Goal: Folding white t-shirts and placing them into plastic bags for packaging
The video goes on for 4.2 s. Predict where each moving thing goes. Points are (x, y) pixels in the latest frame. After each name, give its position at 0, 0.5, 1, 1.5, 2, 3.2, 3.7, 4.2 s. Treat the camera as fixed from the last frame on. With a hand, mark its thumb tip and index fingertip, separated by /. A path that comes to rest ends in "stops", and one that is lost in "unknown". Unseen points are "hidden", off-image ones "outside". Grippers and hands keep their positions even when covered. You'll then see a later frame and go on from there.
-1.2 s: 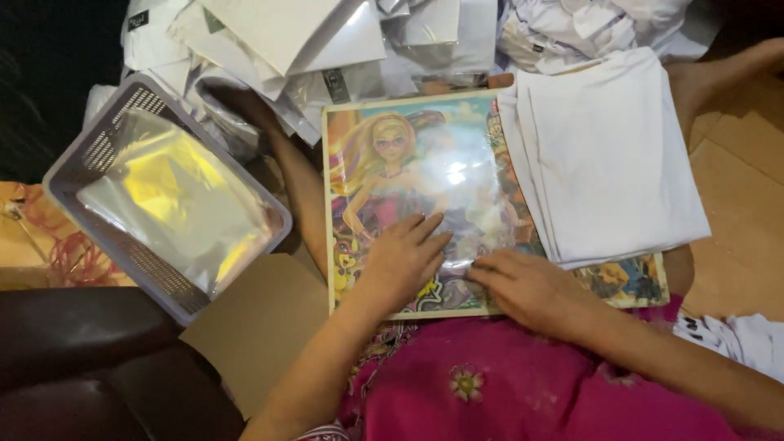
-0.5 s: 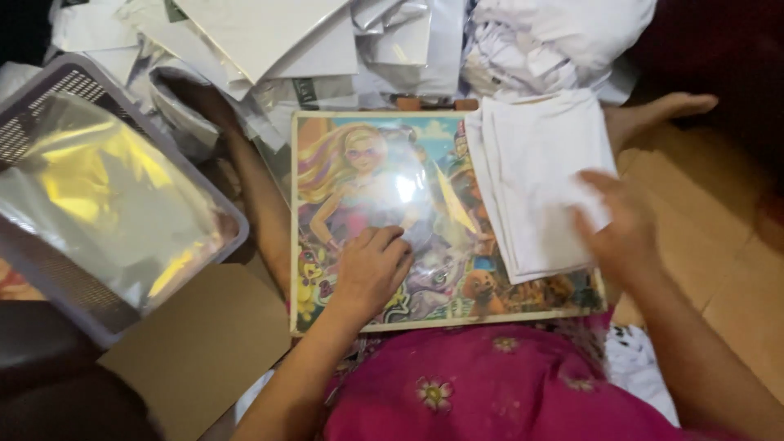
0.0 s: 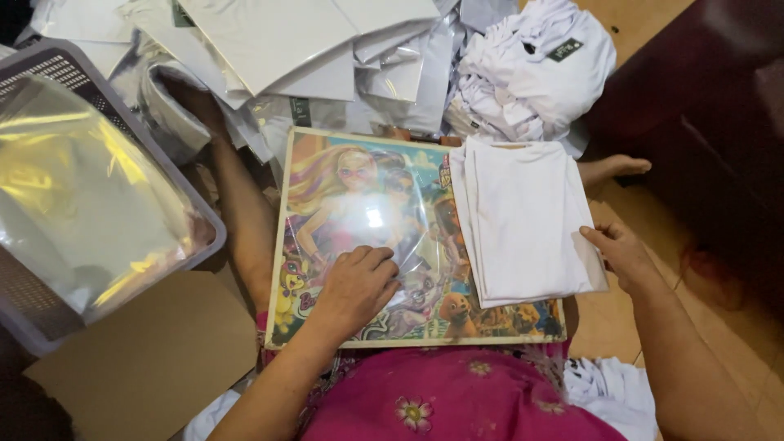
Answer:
folded white t-shirt: (533, 220) (556, 199) (421, 241) (425, 260) (434, 250) (493, 294) (479, 287) (464, 260)
clear plastic bag: (377, 230) (353, 247) (279, 274) (279, 274) (279, 274) (318, 211) (304, 203) (336, 259)
left hand: (397, 280)/(390, 273) (400, 289)/(395, 271) (353, 277)/(353, 249) (377, 301)/(356, 253) (449, 276)/(440, 232) (372, 254)/(377, 253) (388, 227)/(377, 221) (383, 236)/(362, 201)
right hand: (583, 229)/(586, 233) (616, 219)/(610, 202) (480, 253)/(496, 235) (479, 264)/(473, 242) (451, 267)/(451, 239) (518, 289)/(501, 277) (492, 280)/(475, 270) (488, 267)/(481, 252)

